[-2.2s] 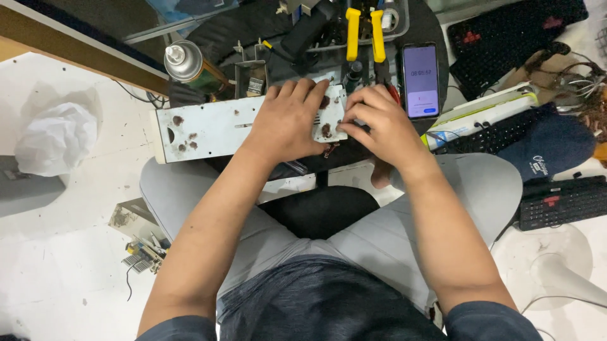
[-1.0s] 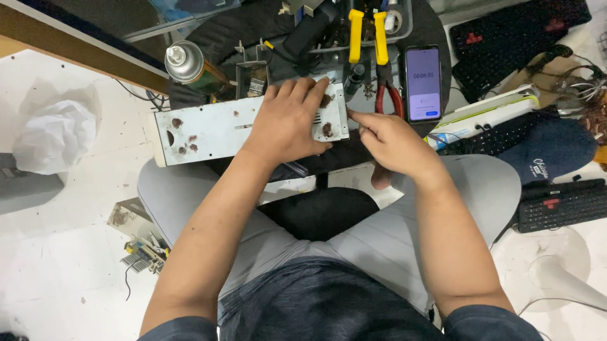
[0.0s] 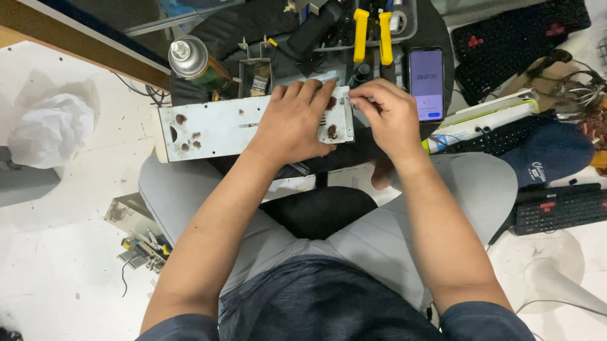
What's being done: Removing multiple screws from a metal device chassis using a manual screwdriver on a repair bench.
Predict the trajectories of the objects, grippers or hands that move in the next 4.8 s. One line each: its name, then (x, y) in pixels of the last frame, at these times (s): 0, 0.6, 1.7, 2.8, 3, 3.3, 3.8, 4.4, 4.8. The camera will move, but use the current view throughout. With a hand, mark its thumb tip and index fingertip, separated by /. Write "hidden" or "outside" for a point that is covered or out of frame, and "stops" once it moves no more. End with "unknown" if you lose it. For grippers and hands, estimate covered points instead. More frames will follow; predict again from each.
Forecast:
right hand: (353, 94)/(349, 92) (351, 92)/(348, 92) (349, 98)/(346, 93) (347, 102)/(347, 83) (363, 99)/(354, 85) (342, 115)/(340, 115) (359, 131)/(355, 130) (355, 128)/(350, 131) (351, 129)/(346, 128)

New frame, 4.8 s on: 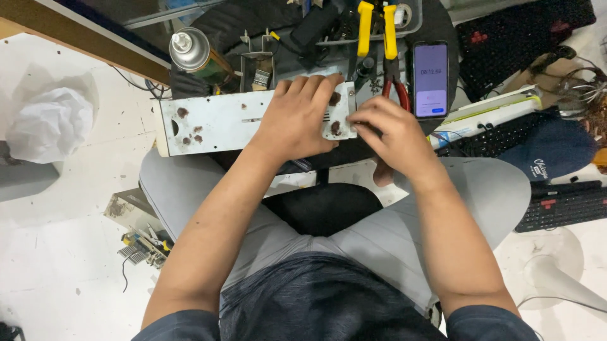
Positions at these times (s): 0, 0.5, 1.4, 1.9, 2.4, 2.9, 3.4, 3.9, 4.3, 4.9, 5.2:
left hand: (330, 145)/(336, 77) (331, 148)/(336, 78) (332, 147)/(335, 80) (332, 147)/(335, 82) (333, 148)/(335, 84) (333, 149)/(335, 85) (331, 150)/(335, 86) (332, 148)/(334, 85) (333, 145)/(333, 82) (332, 138)/(338, 70) (304, 121)/(323, 79)
right hand: (354, 124)/(350, 122) (356, 129)/(359, 133) (361, 122)/(358, 120) (360, 127)/(360, 124) (355, 122)/(353, 122) (354, 129)/(353, 130) (350, 129)/(350, 127) (350, 131)/(351, 123) (348, 131)/(361, 127) (320, 154)/(320, 137) (321, 134)/(319, 112)

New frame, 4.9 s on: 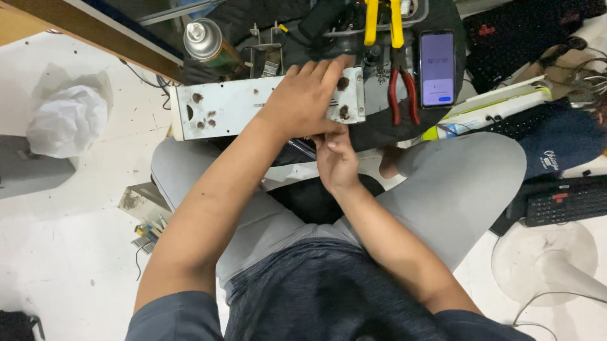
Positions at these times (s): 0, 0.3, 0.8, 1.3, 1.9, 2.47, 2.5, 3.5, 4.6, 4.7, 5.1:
dark-handled screwdriver: (303, 149) (303, 149) (293, 142) (271, 202) (328, 69) (339, 65) (340, 65) (370, 83) (337, 63) (336, 63) (347, 71)
left hand: (341, 126)/(346, 58) (314, 107)/(332, 66) (299, 167)/(310, 144) (288, 202)/(279, 183) (336, 55)/(329, 69) (351, 52)/(342, 65) (351, 53)/(342, 66) (384, 96)/(363, 67) (351, 58)/(324, 62) (351, 59)/(323, 64) (365, 80)/(342, 60)
right hand: (329, 142)/(329, 126) (331, 122)/(328, 101) (326, 116)/(328, 107) (327, 129)/(325, 119) (334, 122)/(332, 130) (335, 121)/(330, 128) (335, 121)/(330, 124) (330, 124)/(325, 112) (335, 122)/(330, 112) (335, 122)/(330, 116) (336, 122)/(335, 103)

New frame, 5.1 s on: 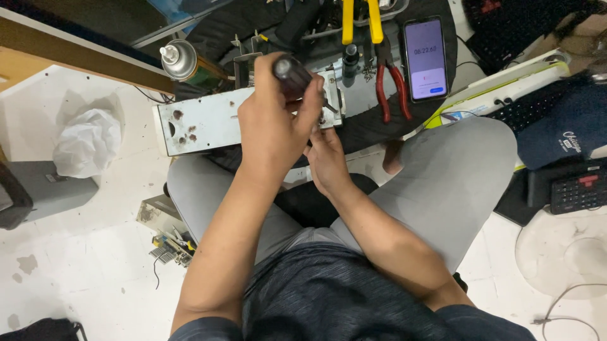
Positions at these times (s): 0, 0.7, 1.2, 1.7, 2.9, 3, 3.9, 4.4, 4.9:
dark-handled screwdriver: (297, 81) hidden hidden hidden (334, 88) (322, 81) (306, 76) (281, 203) (272, 225)
left hand: (319, 86)/(292, 69) (336, 100)/(351, 68) (365, 98)/(350, 65) (338, 105)/(362, 71) (303, 74)/(347, 67) (305, 98)/(332, 62) (242, 21)/(325, 80) (268, 153)/(280, 164) (288, 222)/(300, 235)
right hand: (314, 126)/(313, 106) (308, 132)/(305, 126) (340, 140)/(337, 134) (343, 144)/(340, 138) (307, 126)/(304, 120) (306, 125)/(303, 118) (310, 126)/(303, 121) (310, 124)/(304, 117) (299, 109)/(301, 109)

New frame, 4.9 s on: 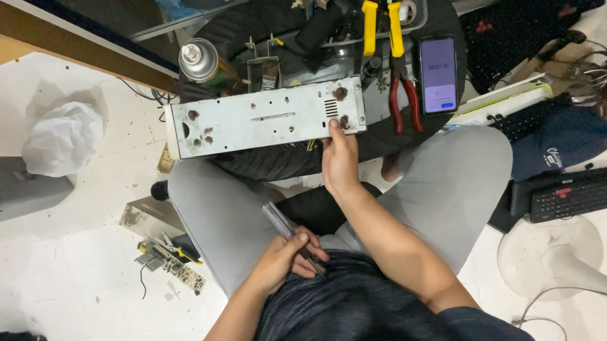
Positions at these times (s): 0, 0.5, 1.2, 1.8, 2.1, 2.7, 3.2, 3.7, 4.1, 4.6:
dark-handled screwdriver: (288, 232) (259, 112) (335, 45) (343, 39) (369, 36) (380, 26) (385, 42) (392, 36) (378, 54) (399, 40)
left hand: (306, 230)/(316, 243) (300, 114)/(293, 108) (366, 54)/(352, 54) (374, 57)/(362, 50) (388, 65)/(384, 31) (343, 68)/(343, 62) (348, 66)/(333, 74) (345, 69)/(337, 75) (338, 72)/(324, 74) (357, 73)/(329, 77)
right hand: (329, 117)/(330, 116) (333, 114)/(323, 105) (324, 120)/(317, 113) (326, 117)/(323, 103) (334, 151)/(323, 148) (363, 46)/(357, 22) (367, 60)/(357, 38) (386, 53)/(362, 24) (357, 78)/(375, 50) (388, 51)/(388, 10)

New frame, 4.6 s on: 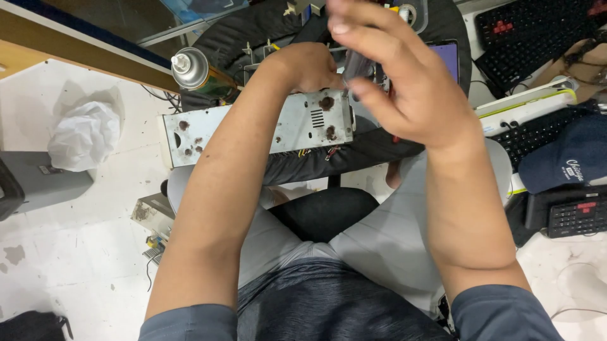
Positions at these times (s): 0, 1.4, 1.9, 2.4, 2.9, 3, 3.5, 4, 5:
dark-handled screwdriver: (356, 64) (363, 85) (359, 54) (358, 67) (369, 39) (368, 42) hidden hidden hidden
left hand: (345, 85)/(317, 88) (338, 95)/(335, 86) (351, 84)/(321, 88) (338, 81)/(322, 87) (345, 79)/(322, 86) (330, 55)/(324, 59) (364, 31)/(366, 18) (309, 68)/(295, 85) (325, 98)/(307, 98)
right hand: (347, 75)/(340, 36) (366, 75)/(341, 96) outside/(368, 25) (322, 80)/(337, 87) (332, 29)/(346, 31) (331, 49)/(340, 46) (367, 106)/(373, 98) (312, 126)/(314, 121) (295, 134)/(311, 110)

